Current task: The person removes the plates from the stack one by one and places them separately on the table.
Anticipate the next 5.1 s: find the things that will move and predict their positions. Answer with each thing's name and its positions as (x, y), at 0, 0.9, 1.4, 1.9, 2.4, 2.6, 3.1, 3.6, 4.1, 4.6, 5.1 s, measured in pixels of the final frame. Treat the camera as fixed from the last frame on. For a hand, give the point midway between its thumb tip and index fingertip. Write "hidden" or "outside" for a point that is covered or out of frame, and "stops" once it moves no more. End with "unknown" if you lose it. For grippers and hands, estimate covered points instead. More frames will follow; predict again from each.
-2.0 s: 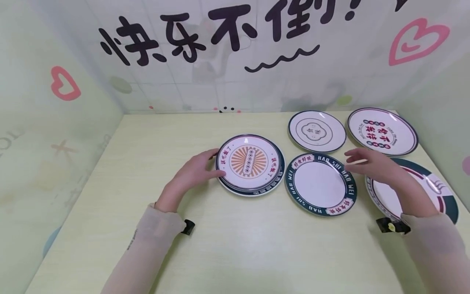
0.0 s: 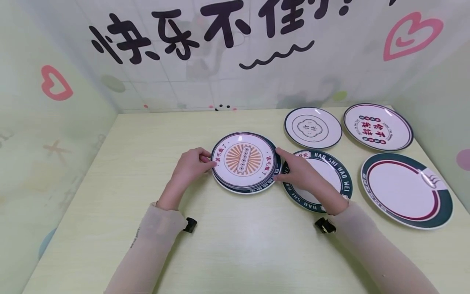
small white plate with orange sunburst: (244, 159) (237, 159) (230, 153) (215, 135) (201, 124) (198, 123) (196, 127) (199, 129) (204, 129) stops
left hand: (206, 161) (202, 155) (195, 148) (180, 138) (169, 131) (167, 131) (166, 134) (170, 136) (174, 141) (176, 143) (183, 143)

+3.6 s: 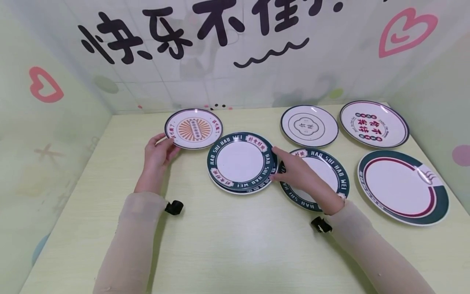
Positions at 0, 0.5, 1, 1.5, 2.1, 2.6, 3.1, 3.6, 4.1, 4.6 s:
teal-rimmed plate with white lettering: (240, 161) (240, 161) (240, 161) (240, 161) (240, 161) (240, 161) (240, 160) (239, 160) (235, 161) (229, 161)
left hand: (164, 136) (169, 142) (171, 144) (178, 144) (190, 147) (199, 151) (202, 155) (203, 156) (199, 156) (193, 154)

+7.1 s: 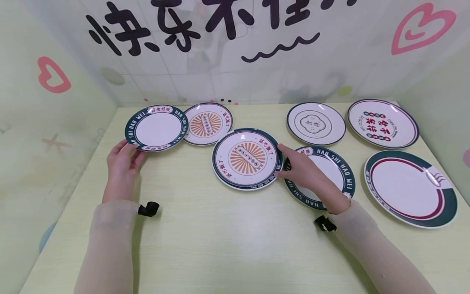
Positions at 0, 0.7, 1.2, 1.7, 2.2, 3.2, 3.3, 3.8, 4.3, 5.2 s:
left hand: (129, 140) (125, 138) (125, 137) (124, 141) (121, 140) (142, 137) (147, 136) (163, 136) (178, 139) (197, 144)

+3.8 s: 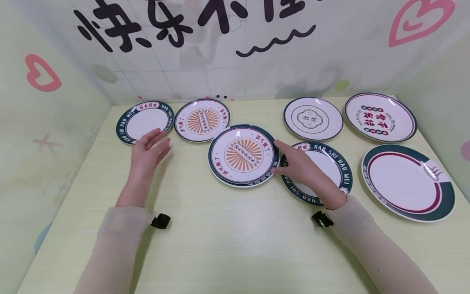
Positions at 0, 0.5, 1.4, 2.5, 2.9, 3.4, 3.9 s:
larger white plate with orange sunburst: (244, 154) (244, 154) (244, 154) (241, 155) (234, 156) (205, 151) hidden
left hand: (158, 134) (173, 137) (192, 142) (206, 152) (198, 149) (168, 145) unknown

